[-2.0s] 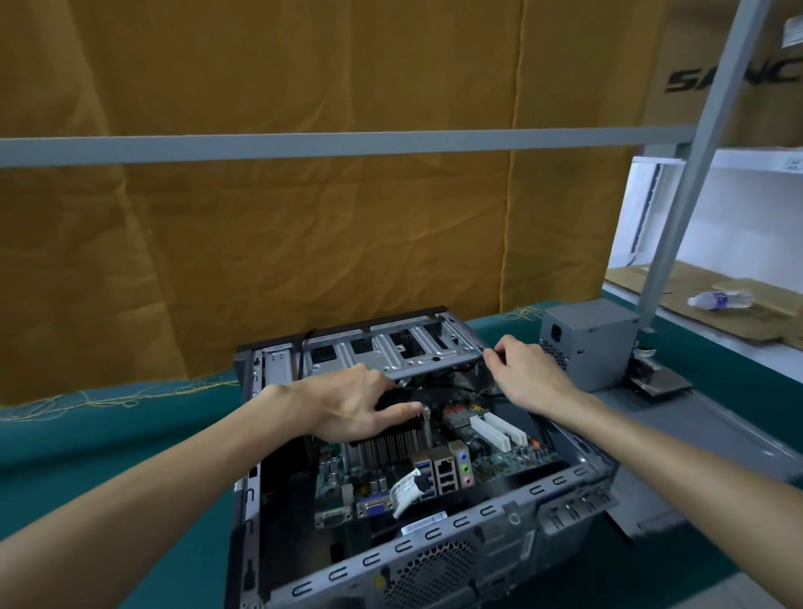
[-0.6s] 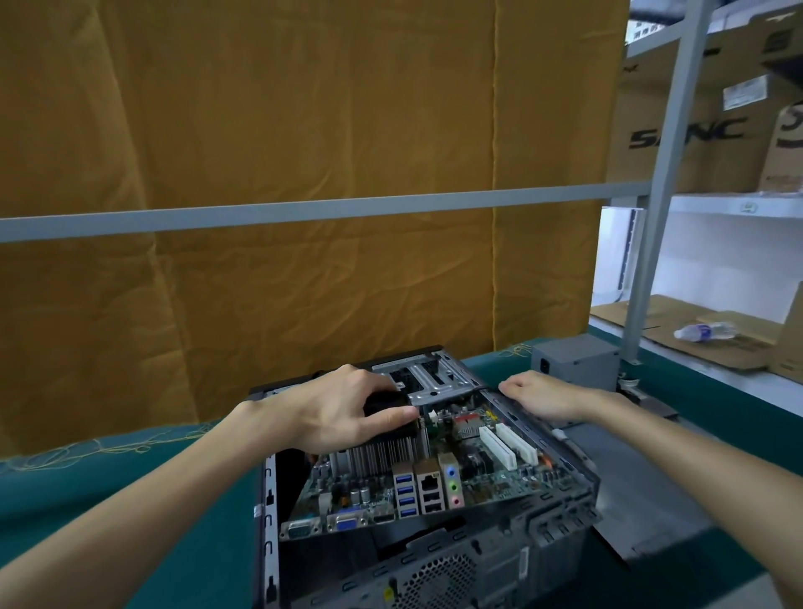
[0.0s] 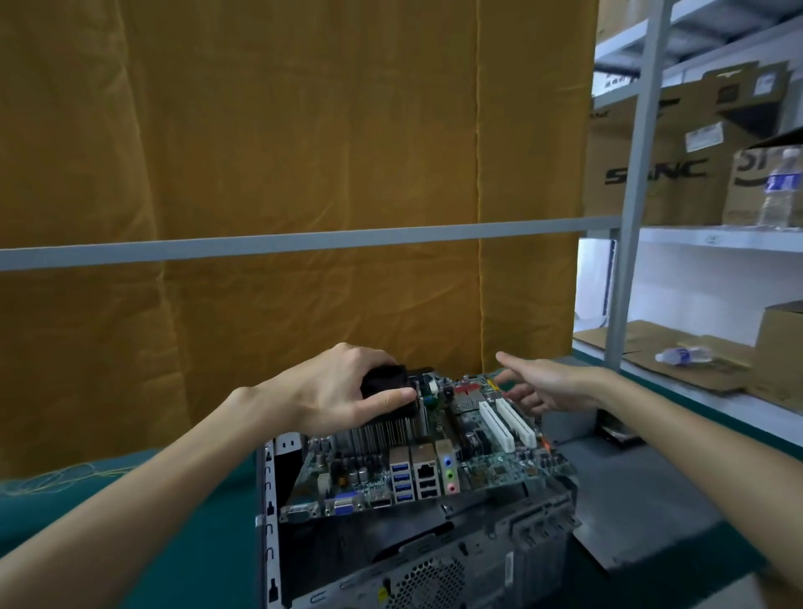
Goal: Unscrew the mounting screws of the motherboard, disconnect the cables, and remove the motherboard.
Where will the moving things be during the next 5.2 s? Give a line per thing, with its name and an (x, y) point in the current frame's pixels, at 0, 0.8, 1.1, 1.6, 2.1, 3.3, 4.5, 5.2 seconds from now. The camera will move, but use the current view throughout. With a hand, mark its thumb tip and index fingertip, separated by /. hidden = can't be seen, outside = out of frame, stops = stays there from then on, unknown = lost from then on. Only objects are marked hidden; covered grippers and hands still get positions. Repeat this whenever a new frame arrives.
green motherboard with CPU fan: (417, 446) (417, 439) (412, 448) (390, 436) (408, 413) (410, 413) (419, 414) (419, 416)
left hand: (413, 387)/(398, 374) (421, 405)/(396, 371) (391, 434)/(378, 363) (304, 401)/(324, 383) (348, 386)/(359, 382) (368, 403)/(379, 393) (368, 403)/(380, 396) (365, 404)/(381, 386)
right hand: (494, 353)/(492, 381) (412, 376)/(425, 394) (357, 403)/(401, 417) (357, 425)/(396, 412) (442, 390)/(394, 367) (410, 385)/(432, 341) (457, 423)/(446, 419) (464, 430)/(446, 420)

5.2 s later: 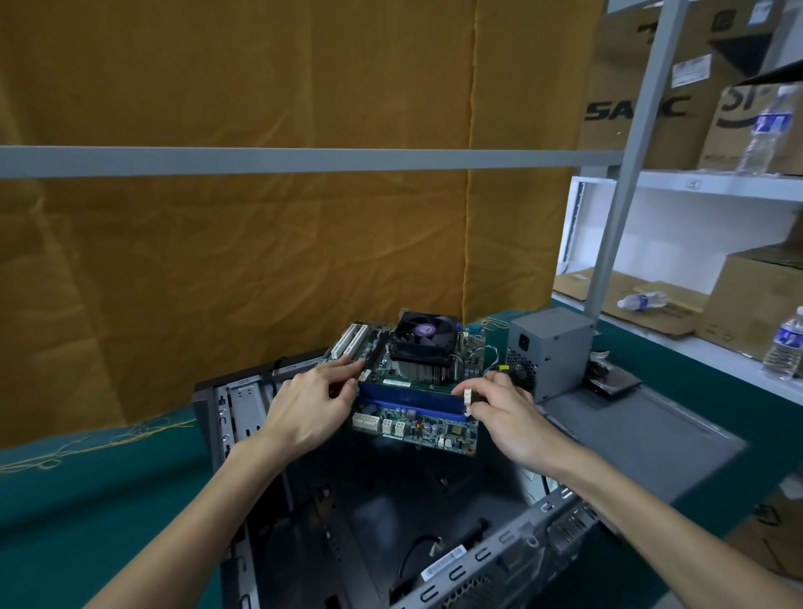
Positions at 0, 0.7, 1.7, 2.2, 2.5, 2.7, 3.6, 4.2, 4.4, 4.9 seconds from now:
green motherboard with CPU fan: (417, 387) (413, 386) (400, 387) (408, 387) (407, 388) (410, 386) (410, 387) (411, 383) (409, 383) (402, 384)
dark blue RAM stick: (412, 397) (429, 347) (537, 325) stops
green RAM stick: (413, 393) (413, 393) (413, 393) (413, 393) (413, 393) (413, 393) (413, 393) (413, 393) (407, 393) (536, 302)
left hand: (350, 375)/(367, 352) (344, 359)/(352, 350) (410, 320)/(413, 304) (379, 339)/(390, 315) (363, 360)/(379, 345) (362, 364)/(384, 346) (357, 379)/(392, 356) (353, 378)/(390, 353) (360, 357)/(382, 341) (435, 308)/(417, 304)
right hand: (470, 401)/(449, 391) (470, 364)/(475, 363) (568, 341)/(558, 332) (502, 347)/(502, 341) (473, 372)/(481, 360) (465, 379)/(482, 369) (473, 392)/(477, 373) (462, 388)/(467, 374) (442, 398)/(442, 394) (555, 315)/(553, 314)

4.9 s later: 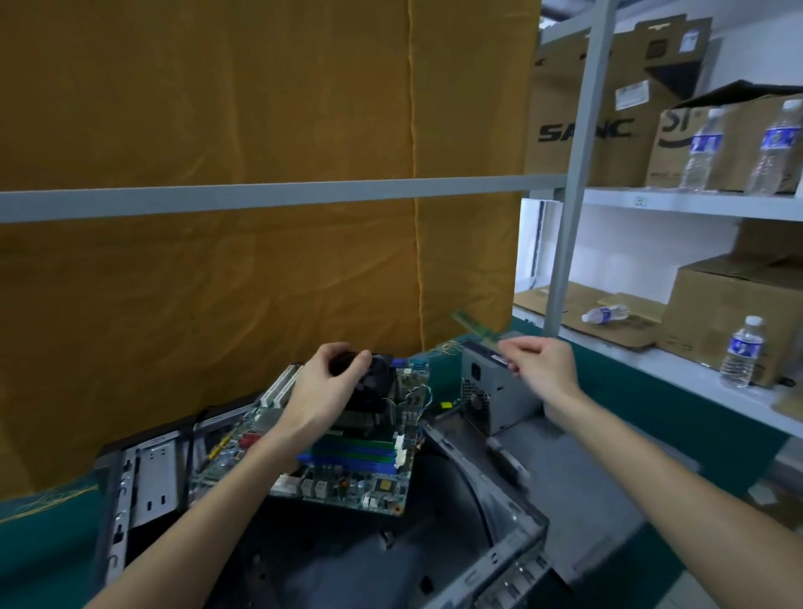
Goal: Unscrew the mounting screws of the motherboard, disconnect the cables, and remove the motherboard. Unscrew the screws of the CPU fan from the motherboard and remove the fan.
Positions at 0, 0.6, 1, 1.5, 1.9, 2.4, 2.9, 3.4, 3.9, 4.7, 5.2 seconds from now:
green motherboard with CPU fan: (333, 433) (330, 437) (333, 433) (337, 404) (529, 352) (638, 474) (575, 501) (561, 497) stops
green RAM stick: (481, 331) (499, 345) stops
screwdriver with white and grey handle: (502, 455) (502, 455) (506, 438) (512, 415) (665, 364) (756, 418) (694, 433) (712, 449) (695, 435) (656, 436) (658, 440)
left hand: (365, 348)/(352, 342) (364, 360)/(349, 339) (401, 367)/(352, 344) (402, 344)/(367, 317) (611, 297)/(578, 254) (735, 463)/(712, 408) (653, 493)/(624, 446) (636, 479)/(616, 430) (640, 492)/(643, 477) (631, 497)/(629, 479) (632, 487)/(634, 481)
right hand: (498, 345)/(497, 345) (518, 351)/(518, 351) (483, 429)/(501, 425) (511, 413)/(527, 440) (649, 338)/(660, 365) (738, 394)/(726, 415) (688, 438)/(713, 455) (715, 449)/(716, 443) (675, 428)/(685, 406) (631, 424)/(667, 402) (643, 422)/(653, 412)

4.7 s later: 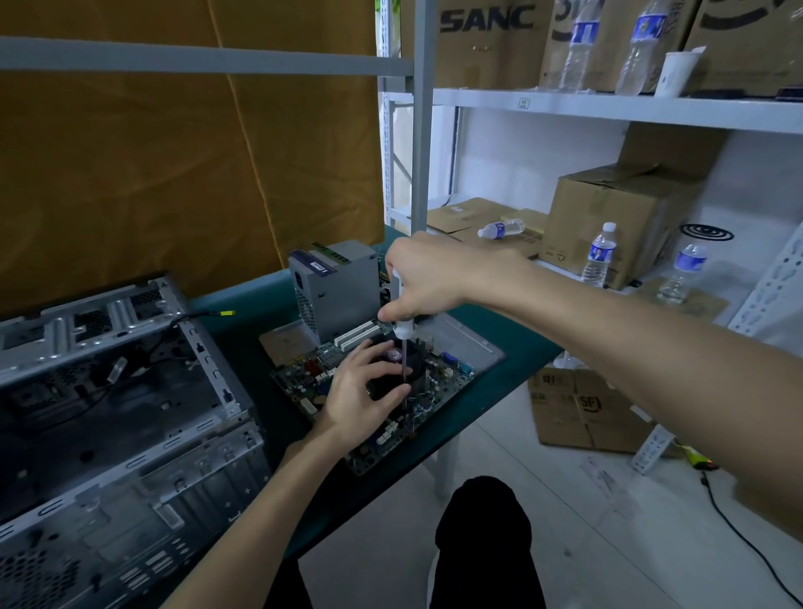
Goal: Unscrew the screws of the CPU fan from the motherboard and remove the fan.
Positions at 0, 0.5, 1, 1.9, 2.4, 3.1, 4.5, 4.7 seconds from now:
screwdriver with white and grey handle: (403, 324) (400, 327) (406, 327) (409, 332) (400, 332) (398, 334) (415, 321) (460, 309)
left hand: (404, 383)/(407, 368) (404, 375)/(411, 370) (409, 381)/(409, 354) (409, 383)/(411, 356) (409, 383)/(413, 357) (409, 385)/(412, 357) (411, 383)/(412, 354) (428, 364)/(433, 337)
right hand: (380, 315)/(417, 291) (386, 311)/(402, 301) (389, 314)/(425, 307) (388, 326)/(424, 313) (389, 332)/(393, 308) (374, 331)/(395, 320) (398, 316)/(423, 304) (440, 299)/(470, 295)

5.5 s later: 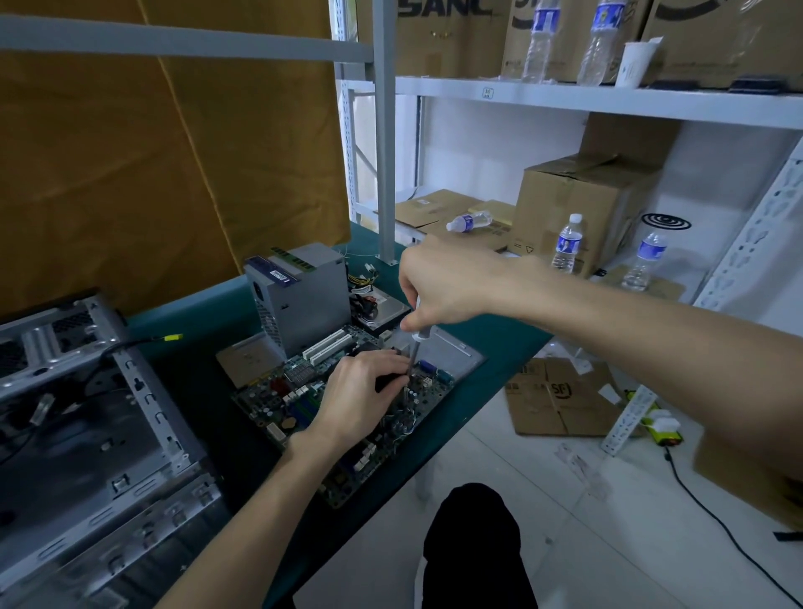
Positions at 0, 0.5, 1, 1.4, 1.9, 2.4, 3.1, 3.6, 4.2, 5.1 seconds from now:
screwdriver with white and grey handle: (420, 333) (409, 331) (414, 330) (412, 326) (399, 326) (406, 329) (399, 329) (453, 310) (455, 326) (457, 347)
left hand: (405, 375)/(413, 365) (402, 378)/(414, 360) (409, 385)/(411, 357) (409, 383)/(407, 355) (410, 384)/(406, 364) (410, 386)/(410, 373) (410, 386)/(410, 374) (405, 376)/(362, 342) (402, 377)/(363, 347) (395, 387)/(359, 340)
right hand: (404, 325)/(426, 310) (396, 320)/(420, 317) (400, 328)/(429, 319) (379, 298)/(427, 311) (373, 332)/(423, 307) (383, 337)/(427, 317) (391, 337)/(401, 321) (458, 301)/(462, 312) (433, 342)/(431, 358) (416, 380)/(417, 386)

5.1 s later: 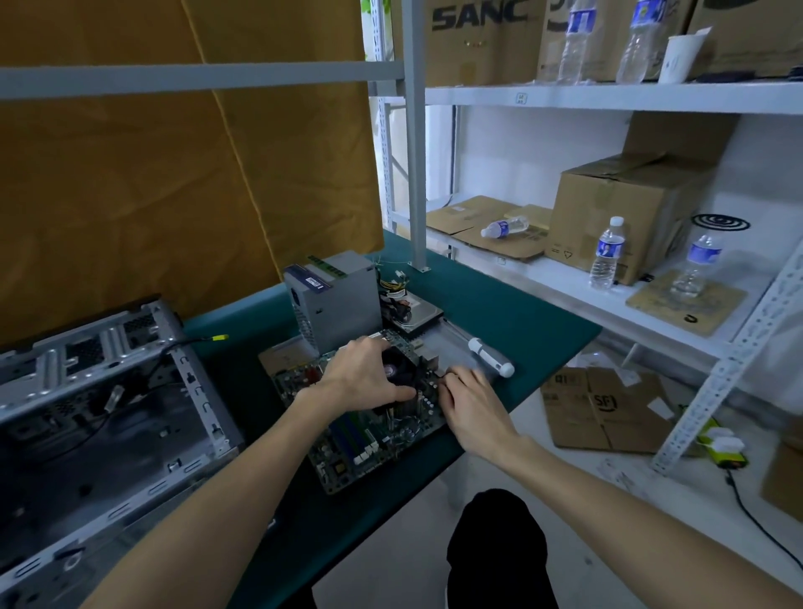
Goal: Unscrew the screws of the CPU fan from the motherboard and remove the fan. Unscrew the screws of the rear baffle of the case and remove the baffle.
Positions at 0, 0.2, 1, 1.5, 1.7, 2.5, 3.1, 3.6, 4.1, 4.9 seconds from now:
green motherboard with CPU fan: (366, 408) (364, 408) (368, 406) (383, 390) stops
black cable with yellow connector: (192, 340) (192, 340) (192, 340) (192, 340) (194, 341) (175, 434) (215, 415) (214, 421) (218, 406) (219, 402)
left hand: (419, 389)/(387, 343) (419, 392)/(386, 336) (232, 360)/(248, 362) (138, 380)/(153, 344) (141, 385)/(166, 337) (137, 435)/(152, 443) (186, 384)/(184, 390) (186, 392)/(191, 391) (186, 389)/(184, 388) (193, 383)/(187, 407)
right hand: (442, 384)/(443, 390) (432, 380)/(433, 370) (373, 388)/(400, 340) (212, 398)/(236, 340) (216, 396)/(219, 399) (222, 393)/(219, 384) (217, 399)/(217, 396) (209, 396)/(213, 397) (198, 394)/(219, 372) (208, 394)/(223, 381)

